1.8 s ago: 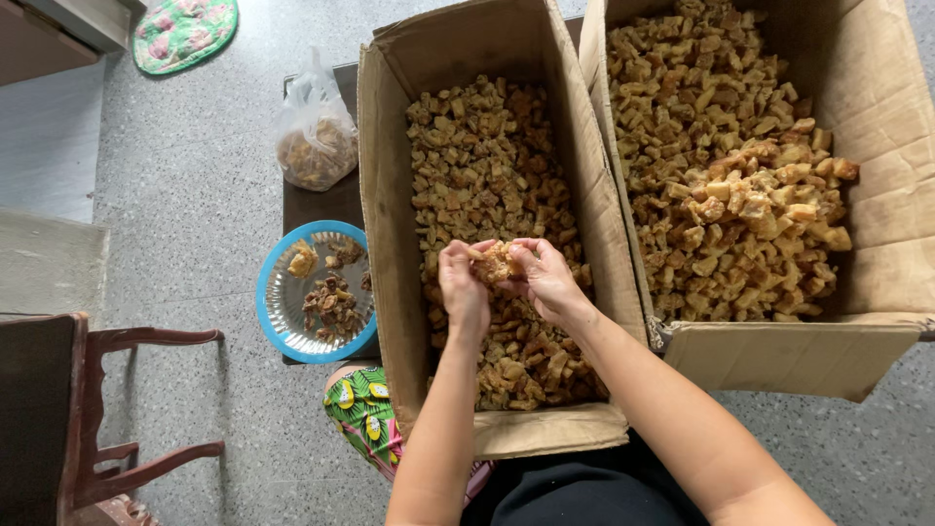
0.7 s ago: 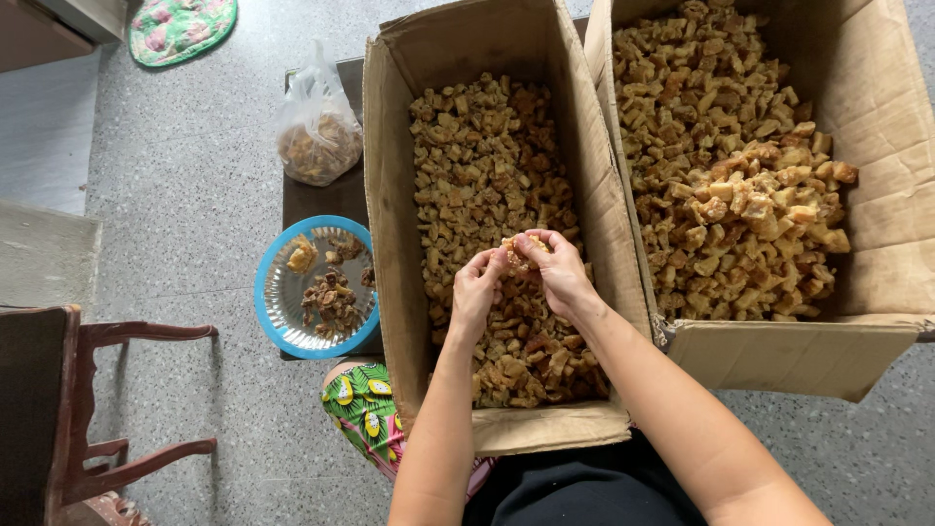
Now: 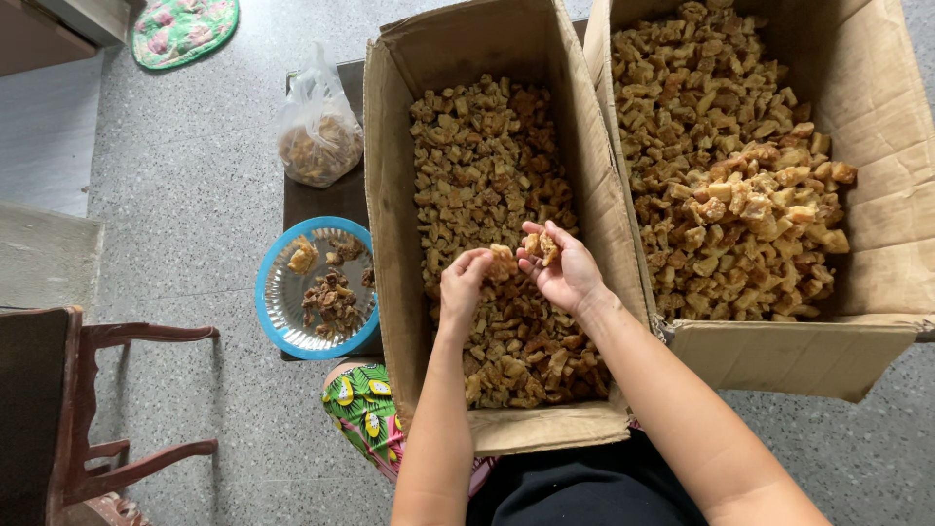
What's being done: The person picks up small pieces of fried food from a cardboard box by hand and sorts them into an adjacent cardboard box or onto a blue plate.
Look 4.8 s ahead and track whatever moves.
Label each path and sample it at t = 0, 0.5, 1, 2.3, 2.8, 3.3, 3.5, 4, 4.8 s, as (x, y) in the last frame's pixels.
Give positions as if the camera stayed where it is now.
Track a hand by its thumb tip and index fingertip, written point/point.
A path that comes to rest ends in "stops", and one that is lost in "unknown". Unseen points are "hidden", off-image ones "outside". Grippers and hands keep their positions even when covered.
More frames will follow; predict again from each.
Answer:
clump of golden fried pieces: (538, 248) (529, 255) (507, 254) (521, 251) (570, 230) hidden hidden hidden hidden
clump of golden fried pieces: hidden hidden hidden hidden hidden (491, 276) (497, 252) stops
left hand: (487, 253)/(493, 251) (526, 268)/(521, 239) (503, 254)/(500, 249) (469, 242)/(478, 239) (465, 231)/(471, 226) (486, 272)/(482, 263) (488, 256)/(487, 239) (478, 246)/(491, 247) (481, 241)/(495, 240)
right hand: (553, 222)/(527, 225) (543, 222)/(512, 235) (506, 249)/(502, 248) (553, 210)/(515, 222) (584, 184)/(559, 203) (695, 171)/(697, 157) (537, 212)/(535, 206) (495, 249)/(494, 251) (515, 236)/(500, 243)

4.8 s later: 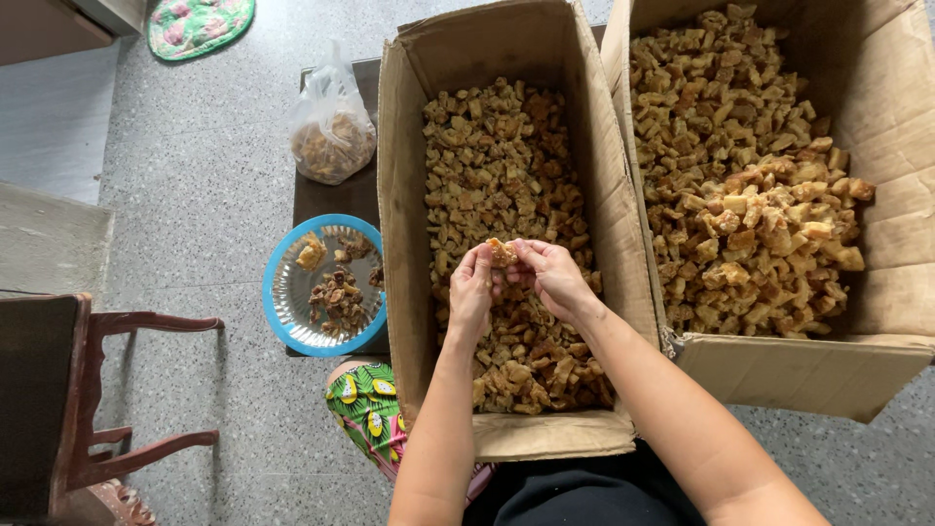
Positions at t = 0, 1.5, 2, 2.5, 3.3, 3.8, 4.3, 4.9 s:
clump of golden fried pieces: (503, 254) (500, 259) (508, 257) (513, 254) (500, 266) (516, 273) (635, 207) hidden
left hand: (484, 246)/(499, 245) (480, 244)/(490, 246) (497, 249)/(504, 242) (488, 248)/(491, 238) (488, 254)/(495, 247) (513, 264)/(506, 249) (475, 199)/(472, 180) (514, 207)/(513, 194)
right hand: (519, 242)/(504, 248) (516, 237)/(502, 248) (518, 239)/(506, 246) (530, 231)/(512, 241) (503, 247)/(494, 248) (520, 248)/(513, 253) (645, 189)/(637, 184) (645, 137)/(662, 115)

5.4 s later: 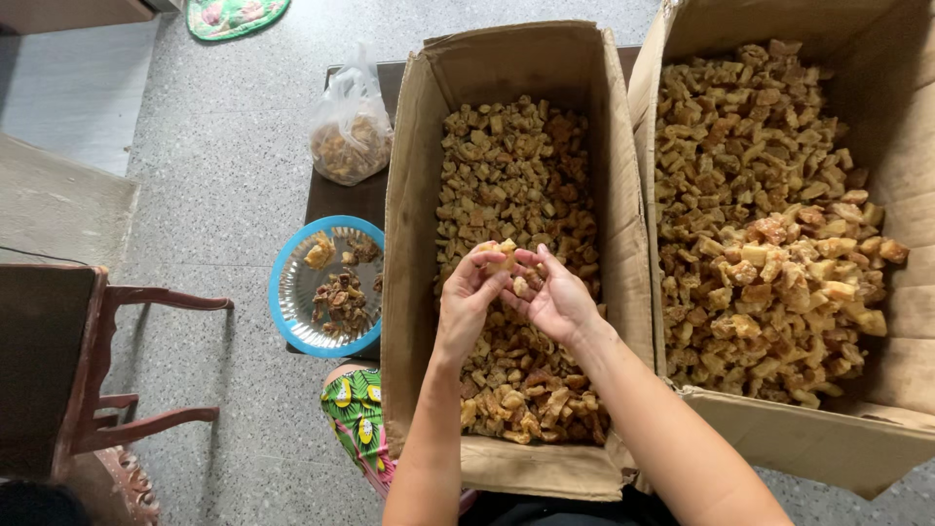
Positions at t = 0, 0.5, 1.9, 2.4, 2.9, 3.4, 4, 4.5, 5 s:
clump of golden fried pieces: (505, 260) (482, 272) (487, 272) (495, 273) (522, 283) (502, 280) (520, 287) (678, 231) hidden
left hand: (505, 273)/(504, 259) (451, 261)/(485, 271) (468, 263)/(490, 263) (481, 269)/(497, 265) (471, 269)/(486, 274) (491, 268)/(496, 266) (506, 287)/(509, 261) (509, 286)/(502, 264) (602, 358)/(598, 295)
right hand: (546, 247)/(521, 255) (493, 275)/(487, 258) (506, 266)/(497, 263) (491, 271)/(489, 266) (527, 239)/(520, 262) (504, 260)/(496, 260) (535, 247)/(512, 255) (691, 206)/(693, 208) (685, 240)/(699, 218)

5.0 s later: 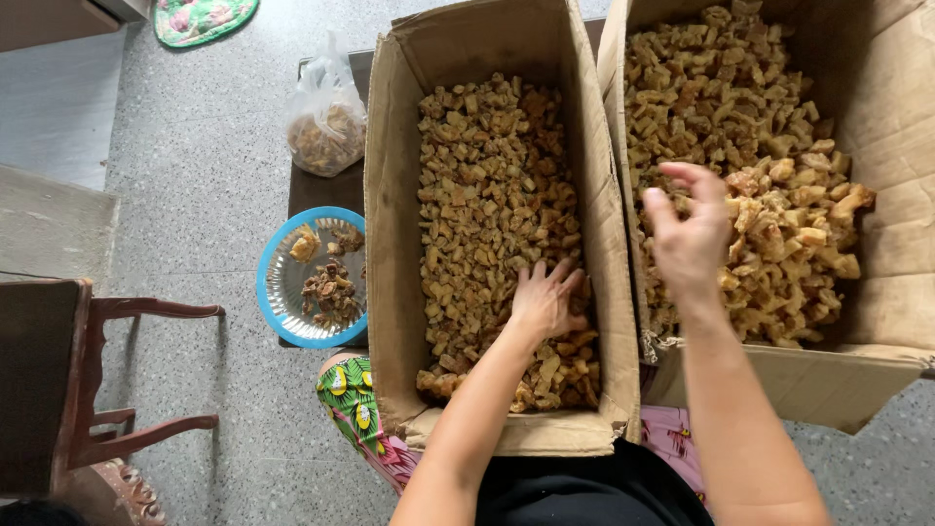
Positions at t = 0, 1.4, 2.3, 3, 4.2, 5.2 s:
handful of golden fried pieces: hidden (502, 277) (544, 243) (518, 260) (744, 193) hidden
left hand: (586, 327)/(578, 267) (472, 239)/(493, 226) (504, 322)/(491, 284) (495, 233)/(518, 210) (465, 251)/(448, 235) (507, 321)/(506, 293)
right hand: (653, 197)/(665, 175) (532, 227)/(488, 242) (571, 202)/(543, 204) (552, 215)/(509, 225) (757, 167)/(754, 161) (555, 235)/(553, 231)

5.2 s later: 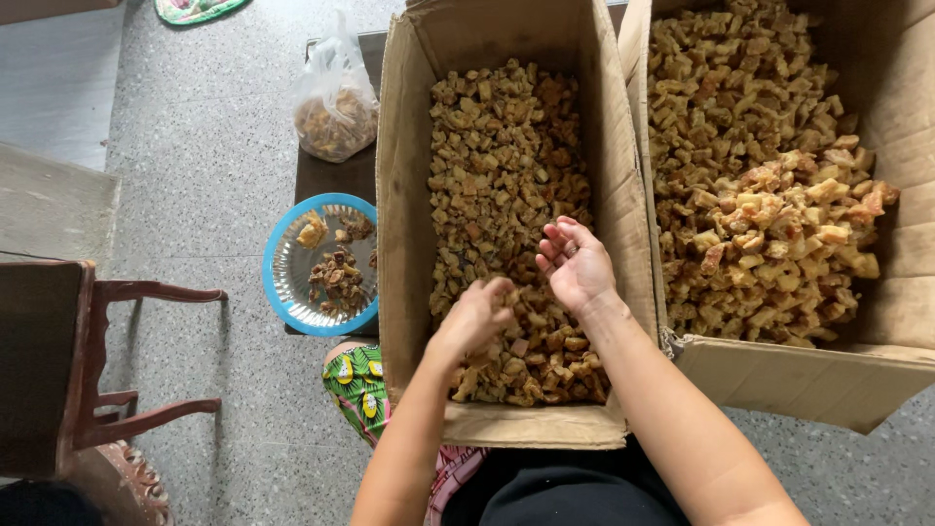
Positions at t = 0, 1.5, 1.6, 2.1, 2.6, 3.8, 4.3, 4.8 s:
handful of golden fried pieces: hidden (550, 246) (545, 244) (542, 239) (534, 257) (521, 266) (556, 238) hidden
left hand: (514, 311)/(514, 283) (557, 386)/(541, 306) (571, 374)/(570, 315) (484, 311)/(483, 286) (538, 221)/(549, 208) (470, 241)/(464, 228) (470, 249)/(465, 238) (516, 303)/(466, 256)
right hand: (565, 224)/(562, 219) (573, 209)/(552, 217) (570, 207)/(549, 216) (592, 200)/(547, 198) (568, 210)/(519, 224) (537, 226)/(509, 228) (596, 192)/(553, 201) (826, 128)/(844, 117)

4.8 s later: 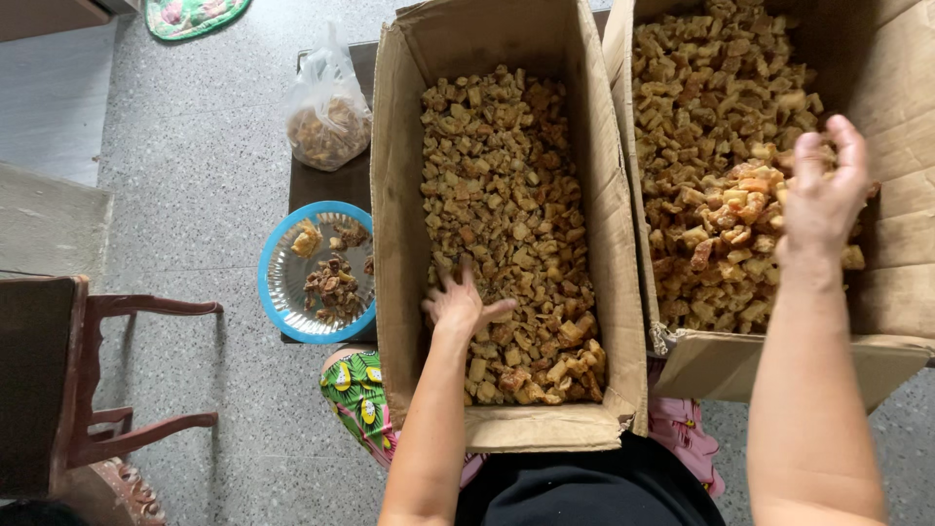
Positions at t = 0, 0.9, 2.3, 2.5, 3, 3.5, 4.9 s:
handful of golden fried pieces: hidden hidden (535, 249) (532, 249) (530, 251) (534, 253) (559, 228)
left hand: (512, 306)/(462, 260) (488, 280)/(481, 257) (518, 389)/(527, 353) (500, 321)/(502, 302) (519, 230)/(528, 206) (531, 217)/(539, 199) (433, 233)/(449, 215)
right hand: (810, 129)/(827, 118) (552, 221)/(540, 218) (565, 214)/(537, 212) (564, 211)/(535, 206) (561, 214)/(516, 210) (564, 217)/(513, 216) (590, 192)/(556, 190)

